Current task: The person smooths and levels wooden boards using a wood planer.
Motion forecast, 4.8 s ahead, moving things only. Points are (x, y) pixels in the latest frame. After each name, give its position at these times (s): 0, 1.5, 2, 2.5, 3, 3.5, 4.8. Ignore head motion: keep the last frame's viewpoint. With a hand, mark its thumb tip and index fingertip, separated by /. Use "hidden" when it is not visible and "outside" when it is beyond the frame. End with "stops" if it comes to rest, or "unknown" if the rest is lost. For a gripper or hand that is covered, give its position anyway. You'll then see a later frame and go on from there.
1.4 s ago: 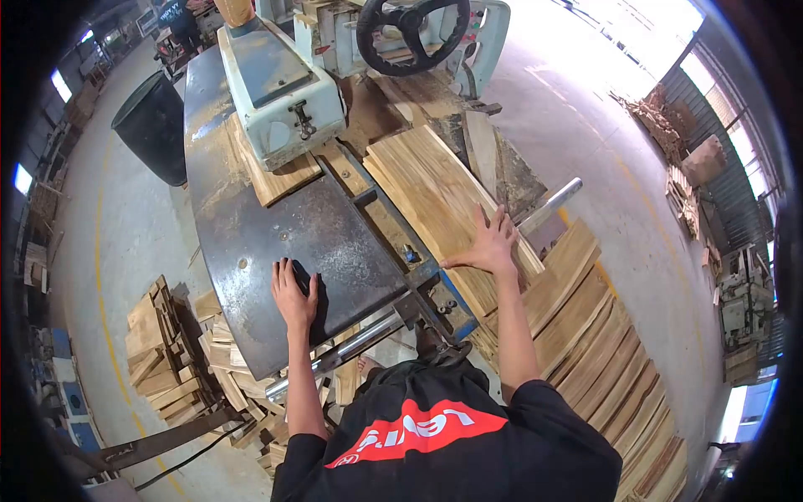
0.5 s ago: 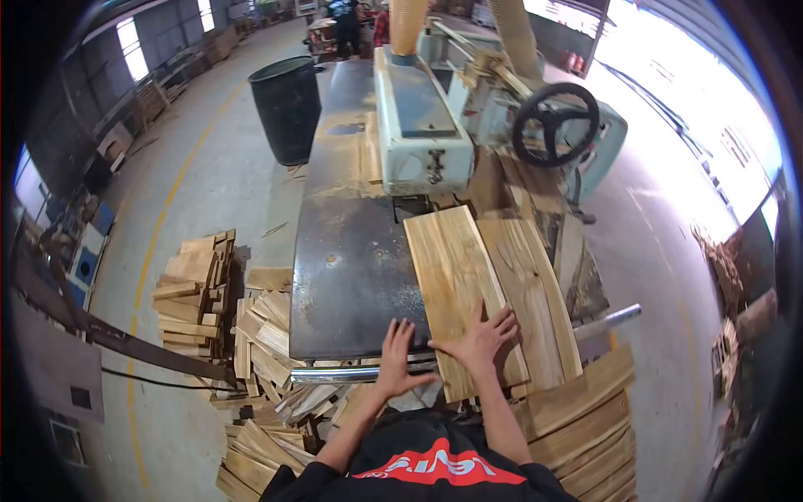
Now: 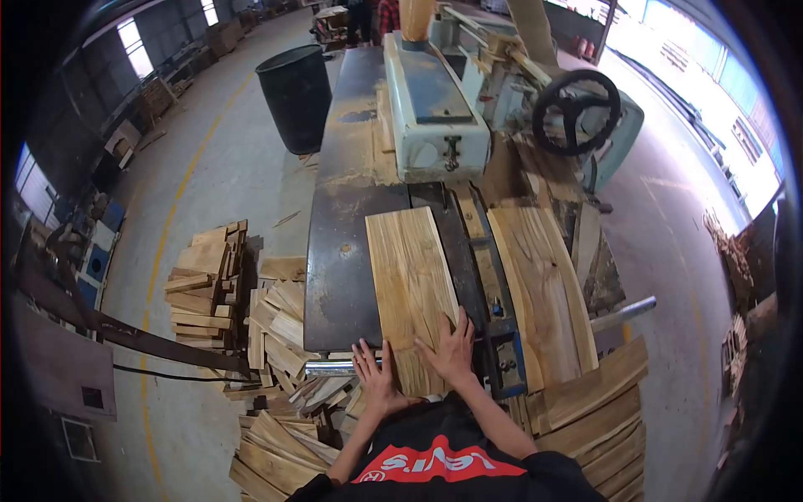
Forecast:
wide light wooden board: (414, 291) (406, 180) (384, 199) (364, 183) (364, 183) (364, 183) hidden
wooden board with dark grain and small knot: (542, 291) (542, 291) (542, 291) (546, 291) (542, 281) (541, 282) (452, 291)
left hand: (423, 398)/(383, 340) (431, 320)/(397, 262) (419, 297)/(386, 250) (402, 283)/(370, 258) (388, 280)/(357, 263) (386, 281)/(356, 264) (463, 412)/(428, 338)
right hand: (419, 342)/(445, 312) (431, 279)/(439, 259) (426, 238)/(431, 224) (491, 253)/(518, 233) (511, 286)/(553, 264) (504, 299)/(549, 265) (476, 247)/(440, 247)

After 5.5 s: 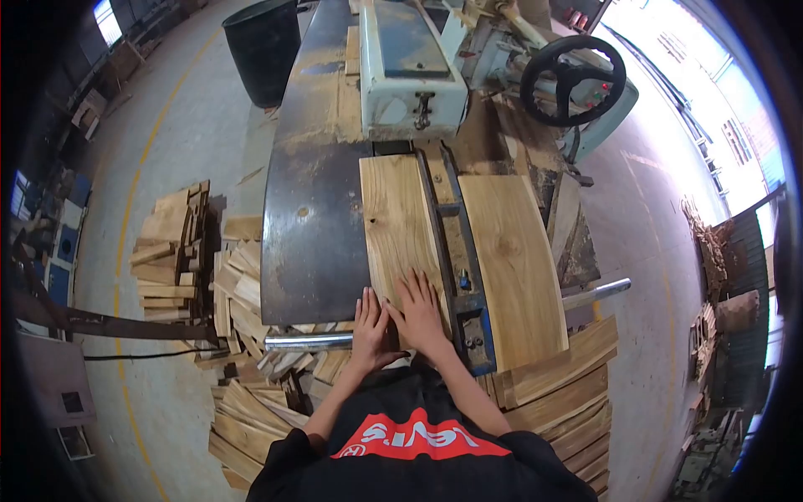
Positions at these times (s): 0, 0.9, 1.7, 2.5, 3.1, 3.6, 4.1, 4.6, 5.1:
wooden board with dark grain and small knot: (401, 238) (393, 188) (405, 182) (390, 154) hidden hidden hidden hidden hidden
wide pale board with central knot: (514, 266) (514, 266) (514, 266) (521, 262) (452, 269) (447, 271) (414, 275) (363, 271) (351, 281)
left hand: (403, 353)/(386, 300) (397, 273)/(376, 222) (378, 270)/(352, 233) (377, 262)/(353, 231) (370, 268)/(371, 252) (418, 292)/(421, 290) (368, 293)/(380, 289) (335, 297)/(352, 290) (311, 297)/(302, 279)
right hand: (394, 303)/(401, 275) (387, 232)/(392, 211) (423, 228)/(431, 212) (557, 325)/(575, 314) (421, 336)/(437, 312) (467, 339)/(480, 322) (471, 348)/(485, 331) (417, 366)/(433, 315) (403, 357)/(420, 317)

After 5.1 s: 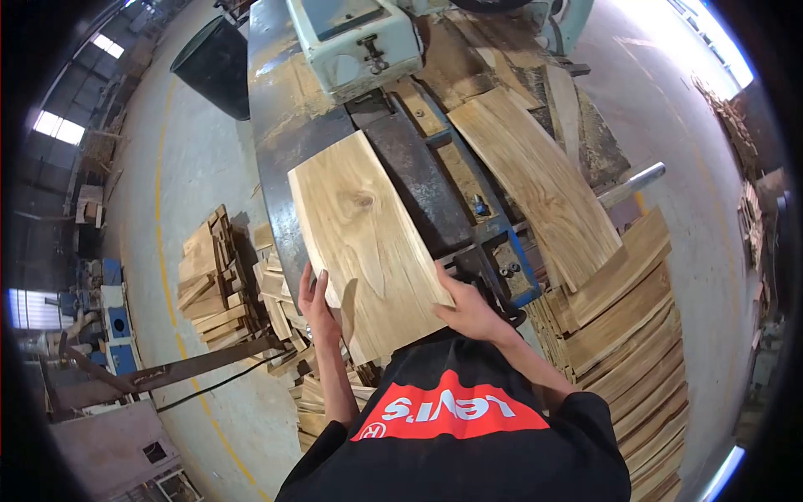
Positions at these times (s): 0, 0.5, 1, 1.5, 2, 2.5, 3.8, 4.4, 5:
wide pale board with central knot: (366, 245) (336, 239) (340, 241) (337, 237) (339, 240) (331, 248) (315, 265) (317, 259) (317, 253)
wide brown board with swirled knot: (537, 182) (537, 182) (533, 169) (537, 176) (504, 188) (437, 221) (477, 194) (393, 207) (400, 195)
left hand: (324, 274)/(314, 260) (292, 276)/(283, 264) (300, 264)/(277, 257) (376, 257)/(321, 245) (321, 309)/(285, 325) (323, 313)/(296, 325) (294, 352)/(303, 339) (298, 351)/(306, 334) (295, 347)/(306, 326)
right hand: (434, 307)/(440, 259) (449, 268)/(452, 239) (549, 258)/(583, 191) (559, 238)/(574, 185) (561, 208)/(526, 202) (493, 231)/(458, 227) (536, 216)/(516, 211) (386, 283)/(378, 238) (379, 280)/(392, 233)

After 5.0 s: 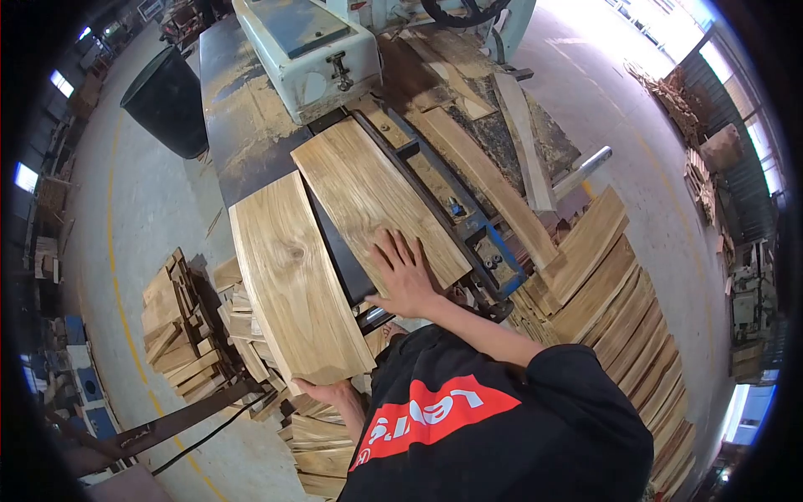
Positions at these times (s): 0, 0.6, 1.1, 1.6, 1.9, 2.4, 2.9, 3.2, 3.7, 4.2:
wide pale board with central knot: (296, 279) (296, 279) (295, 278) (302, 341) (312, 348) (277, 250) (291, 297) (287, 286) (286, 282) (289, 279)
wide brown board with swirled knot: (376, 207) (378, 200) (397, 211) (468, 196) (418, 189) (261, 181) (305, 126) (398, 121) (379, 216) (378, 212)
right hand: (370, 292)/(376, 243) (380, 303)/(379, 247) (412, 299)/(388, 282) (360, 278)/(347, 257) (277, 310)/(280, 291) (112, 202)/(111, 191) (363, 28)/outside (409, 54)/(366, 21) (407, 317)/(375, 295) (380, 326)/(363, 286)

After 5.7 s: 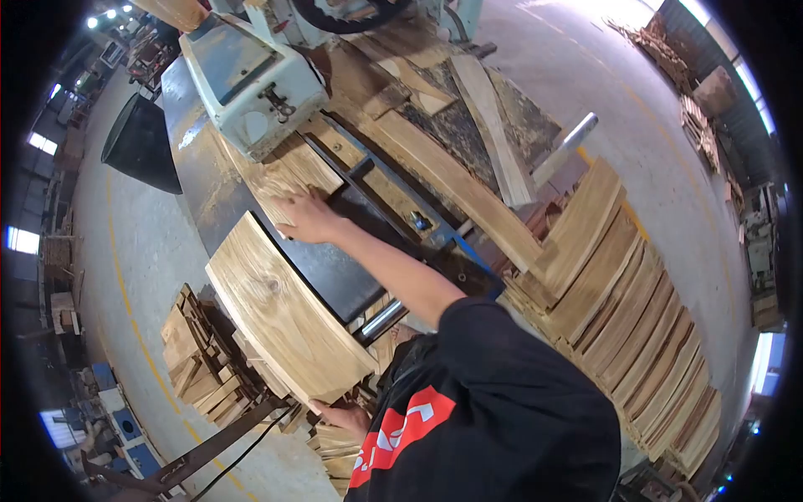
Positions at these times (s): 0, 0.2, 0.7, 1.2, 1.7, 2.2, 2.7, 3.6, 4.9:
wide pale board with central knot: (286, 307) (285, 310) (286, 309) (278, 317) (264, 324) (273, 338) (297, 313) (424, 178) (382, 337)
narrow wooden strip: (458, 186) (458, 186) (453, 176) (409, 192) (273, 360) (303, 320) stops
left hand: (307, 404)/(311, 390) (309, 400)/(313, 390) (311, 396)/(318, 384) (316, 396)/(305, 403) (346, 386)/(333, 383) (323, 374)/(320, 377) (325, 368)/(342, 375) (410, 292)/(407, 302) (471, 456)/(475, 448)
right hand: (280, 229)/(276, 197) (395, 200)/(400, 176) (492, 238)/(492, 203) (468, 238)/(453, 201) (287, 371)/(274, 353) (369, 308)/(359, 282) (380, 333)/(396, 324) (514, 188)/(522, 189) (413, 438)/(401, 429)

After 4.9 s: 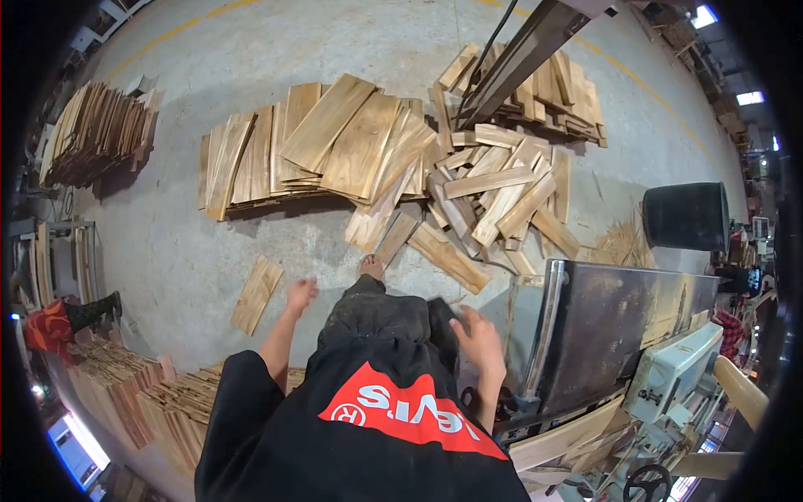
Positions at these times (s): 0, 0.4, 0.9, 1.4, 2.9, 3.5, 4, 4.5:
stack of wooden boards: (361, 141) (361, 141) (361, 141) (362, 154) (374, 170) (373, 182) (366, 114) (409, 114)
left hand: (314, 279)/(317, 286) (294, 248)/(299, 253) (287, 295)/(295, 303) (318, 115)/(304, 104) (376, 125)/(356, 124) (367, 134)/(364, 135) (333, 85)/(326, 77) (345, 96)/(344, 93)
right hand: (454, 321)/(463, 310) (442, 271)/(440, 268) (462, 187)/(458, 192) (404, 191)/(407, 201) (398, 187)/(398, 192) (397, 188)/(398, 192) (401, 156)/(406, 146) (435, 178)/(445, 164)

